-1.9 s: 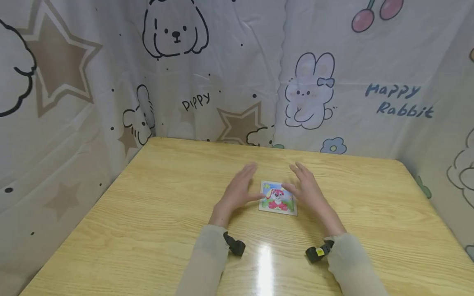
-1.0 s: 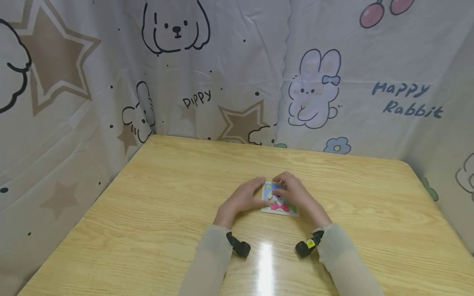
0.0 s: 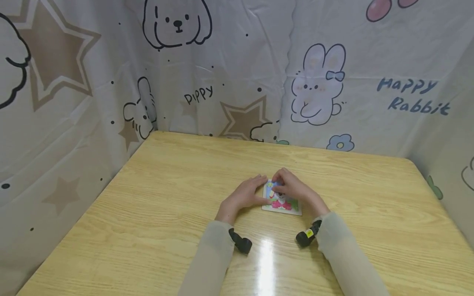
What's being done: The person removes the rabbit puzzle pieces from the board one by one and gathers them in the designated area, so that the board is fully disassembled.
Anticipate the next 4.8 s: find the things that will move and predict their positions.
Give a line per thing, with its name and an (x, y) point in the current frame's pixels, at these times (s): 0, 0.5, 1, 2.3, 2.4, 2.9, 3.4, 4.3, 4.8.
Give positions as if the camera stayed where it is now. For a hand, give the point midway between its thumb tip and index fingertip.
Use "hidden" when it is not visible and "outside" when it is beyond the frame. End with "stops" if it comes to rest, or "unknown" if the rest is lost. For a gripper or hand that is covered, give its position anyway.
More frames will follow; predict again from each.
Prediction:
blue corner puzzle piece with yellow-green patch: (271, 186) (271, 186) (271, 183) (298, 186) (300, 187) (313, 191) (314, 190) (309, 191) hidden
right hand: (272, 183) (271, 183) (270, 181) (299, 184) (302, 184) (313, 186) (315, 187) (304, 185) (286, 183)

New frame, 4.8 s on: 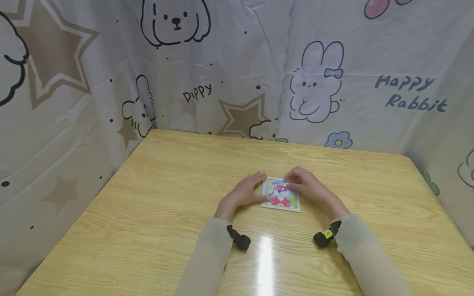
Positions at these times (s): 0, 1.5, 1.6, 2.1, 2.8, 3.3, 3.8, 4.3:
blue edge puzzle piece with pink tab: (280, 184) (279, 183) (279, 183) (280, 183) (280, 182) (284, 182) (297, 184) (311, 187)
right hand: (284, 181) (273, 183) (274, 181) (277, 181) (279, 178) (284, 178) (296, 181) (310, 183)

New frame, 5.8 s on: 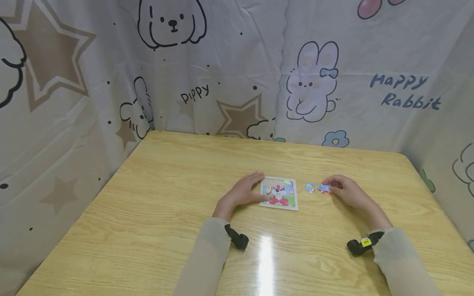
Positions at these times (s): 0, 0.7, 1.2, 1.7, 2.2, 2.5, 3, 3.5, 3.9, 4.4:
right hand: (322, 184) (311, 183) (289, 183) (284, 185) (284, 185) (284, 185) (285, 182) (288, 179) stops

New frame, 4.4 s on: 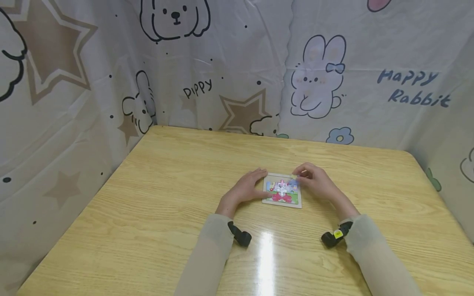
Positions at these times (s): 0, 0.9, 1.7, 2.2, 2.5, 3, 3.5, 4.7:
blue corner puzzle piece with yellow cloud: (293, 182) (293, 182) (293, 182) (306, 183) (319, 184) (336, 186) (346, 189) (344, 189)
right hand: (294, 175) (291, 175) (293, 175) (306, 176) (319, 177) (335, 181) (345, 183) (341, 184)

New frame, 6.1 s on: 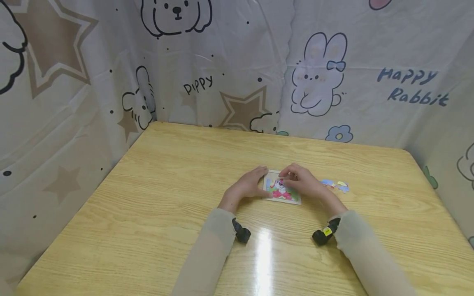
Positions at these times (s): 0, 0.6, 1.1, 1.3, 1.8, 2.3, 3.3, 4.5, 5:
blue edge puzzle piece with cream shape: (271, 184) (271, 184) (271, 183) (271, 182) (273, 182) (285, 184) (311, 191) (313, 193) hidden
right hand: (280, 178) (271, 181) (272, 180) (271, 180) (273, 179) (287, 180) (311, 188) (311, 188) (291, 183)

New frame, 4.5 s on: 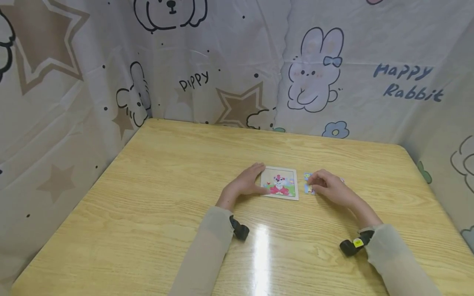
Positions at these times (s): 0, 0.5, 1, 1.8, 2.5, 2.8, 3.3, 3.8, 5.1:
pink and white rabbit face puzzle piece: (279, 182) (279, 182) (279, 182) (279, 180) (286, 179) (293, 180) (309, 185) (320, 189) (327, 192)
right hand: (308, 184) (288, 179) (278, 178) (278, 177) (286, 175) (294, 177) (308, 180) (320, 184) (324, 185)

